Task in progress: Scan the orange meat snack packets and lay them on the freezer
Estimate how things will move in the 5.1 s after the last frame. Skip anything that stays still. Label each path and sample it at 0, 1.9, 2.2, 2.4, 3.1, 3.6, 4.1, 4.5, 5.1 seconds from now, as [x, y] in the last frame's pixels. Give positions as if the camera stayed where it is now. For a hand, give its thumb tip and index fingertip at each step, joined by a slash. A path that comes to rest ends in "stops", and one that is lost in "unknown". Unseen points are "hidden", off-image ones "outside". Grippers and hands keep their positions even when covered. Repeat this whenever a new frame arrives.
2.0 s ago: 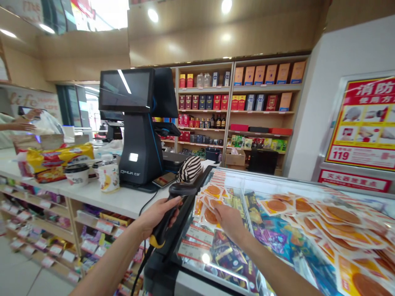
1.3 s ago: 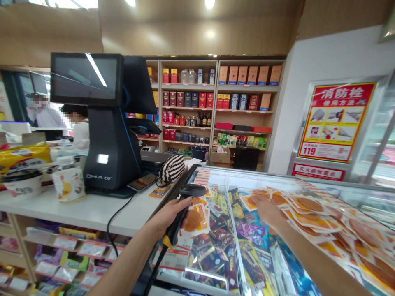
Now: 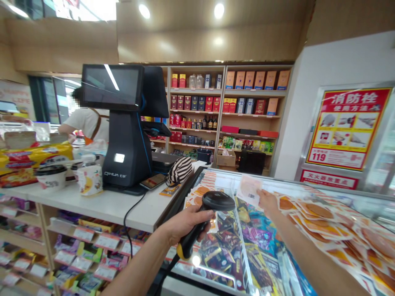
black and yellow barcode scanner: [204, 217] [216, 204] [211, 206] [208, 206] [198, 212] [172, 204] [163, 204] [201, 206] [206, 208]
orange meat snack packet: hidden [308, 209] [309, 209] [295, 195] [245, 190] [224, 185] [204, 197] hidden hidden
left hand: [212, 212]/[210, 220] [226, 195]/[222, 204] [219, 197]/[216, 206] [216, 198]/[213, 207] [210, 206]/[205, 219] [183, 194]/[181, 203] [173, 194]/[171, 205] [209, 197]/[204, 208] [215, 200]/[211, 210]
right hand: [258, 190]/[256, 191] [308, 210]/[308, 212] [314, 208]/[311, 210] [304, 192]/[301, 195] [254, 184]/[251, 187] [231, 183]/[228, 184] [210, 200]/[206, 200] [266, 213]/[263, 206] [272, 198]/[270, 198]

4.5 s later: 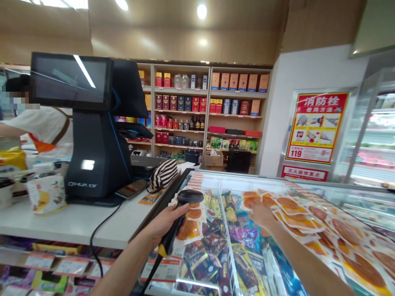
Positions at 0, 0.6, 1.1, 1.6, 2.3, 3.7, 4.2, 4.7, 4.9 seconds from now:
black and yellow barcode scanner: [181, 215] [185, 217] [184, 218] [180, 215] [161, 207] [188, 215] [188, 219] [186, 219] [185, 219]
orange meat snack packet: [250, 201] [246, 200] [232, 199] [228, 196] [212, 190] hidden hidden hidden hidden
orange meat snack packet: hidden hidden [267, 201] [267, 201] [267, 201] [241, 192] stops
left hand: [189, 204]/[185, 217] [195, 207]/[191, 219] [194, 209]/[192, 222] [191, 204]/[187, 217] [171, 196]/[169, 207] [198, 206]/[193, 218] [199, 211]/[194, 222] [197, 213]/[189, 228] [196, 214]/[189, 228]
right hand: [251, 212]/[248, 205] [256, 197]/[254, 197] [245, 193]/[242, 195] [239, 192]/[238, 193] [219, 187]/[219, 189] [250, 190]/[248, 195] [253, 188]/[251, 192] stops

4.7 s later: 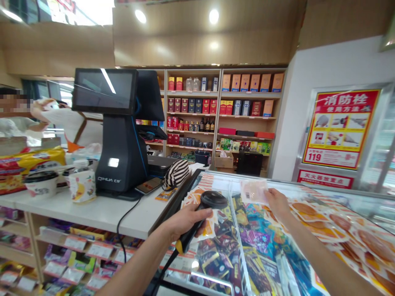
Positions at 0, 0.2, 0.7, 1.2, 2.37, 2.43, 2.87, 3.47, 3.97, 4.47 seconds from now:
black and yellow barcode scanner: [201, 215] [200, 215] [201, 215] [203, 218] [180, 211] [187, 213] [210, 213] [208, 214] [205, 213] [204, 211]
orange meat snack packet: [254, 192] [254, 192] [251, 191] [251, 195] [215, 196] [215, 196] hidden hidden hidden hidden
orange meat snack packet: hidden hidden hidden hidden hidden hidden [302, 203] [257, 196] [252, 197] hidden
left hand: [212, 210]/[205, 224] [211, 211]/[204, 223] [211, 213]/[204, 225] [212, 220]/[206, 227] [191, 201]/[188, 213] [197, 202]/[192, 215] [220, 205]/[214, 216] [217, 207]/[216, 215] [212, 199]/[214, 212] [209, 197]/[210, 208]
right hand: [266, 191]/[263, 195] [266, 191]/[263, 195] [263, 190]/[261, 193] [262, 190]/[260, 193] [244, 205]/[238, 198] [258, 205]/[252, 198] [305, 207]/[302, 208] [265, 198]/[262, 199] [260, 202]/[257, 200] unknown

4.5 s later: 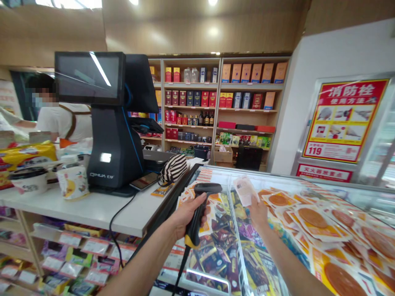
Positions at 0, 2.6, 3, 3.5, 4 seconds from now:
black and yellow barcode scanner: [199, 209] [206, 214] [192, 208] [172, 209] [202, 211]
orange meat snack packet: hidden [249, 195] [244, 193] [210, 203] hidden
left hand: [205, 194]/[207, 205] [214, 199]/[215, 211] [203, 194]/[200, 205] [182, 196]/[180, 208] [211, 199]/[209, 210]

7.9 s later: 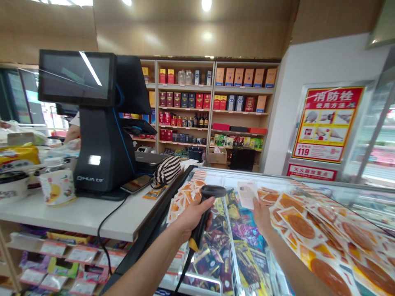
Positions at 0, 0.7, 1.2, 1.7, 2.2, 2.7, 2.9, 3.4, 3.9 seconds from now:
black and yellow barcode scanner: [204, 210] [215, 190] [291, 206] [319, 211] [302, 215] [269, 215] [272, 213] [277, 214] [305, 209]
orange meat snack packet: [327, 274] [327, 274] [327, 274] [295, 231] [248, 194] [217, 189] [219, 190] [216, 186] [209, 188]
left hand: [213, 197]/[210, 207] [221, 179]/[221, 188] [279, 218]/[280, 214] [295, 249]/[281, 220] [237, 195]/[242, 193] [210, 192]/[209, 184] [212, 192]/[214, 183] [208, 193]/[211, 181] [213, 196]/[217, 186]

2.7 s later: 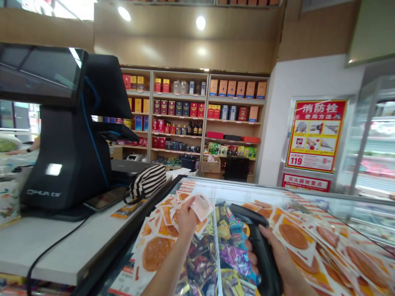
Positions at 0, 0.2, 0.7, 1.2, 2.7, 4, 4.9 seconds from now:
black and yellow barcode scanner: [259, 243] [263, 241] [269, 242] [303, 233] hidden [326, 239] [348, 243]
orange meat snack packet: [200, 206] [201, 207] [198, 203] [189, 205] hidden hidden hidden
orange meat snack packet: hidden hidden hidden hidden [238, 200] [190, 204] [199, 206]
left hand: [193, 208]/[193, 198] [194, 210]/[198, 198] [190, 211]/[195, 195] [196, 214]/[202, 202] [231, 206]/[234, 208] [188, 203]/[193, 200] [304, 250]/[288, 230]
right hand: [258, 228]/[250, 241] [261, 228]/[254, 240] [266, 225]/[260, 238] [300, 220]/[296, 227] unknown

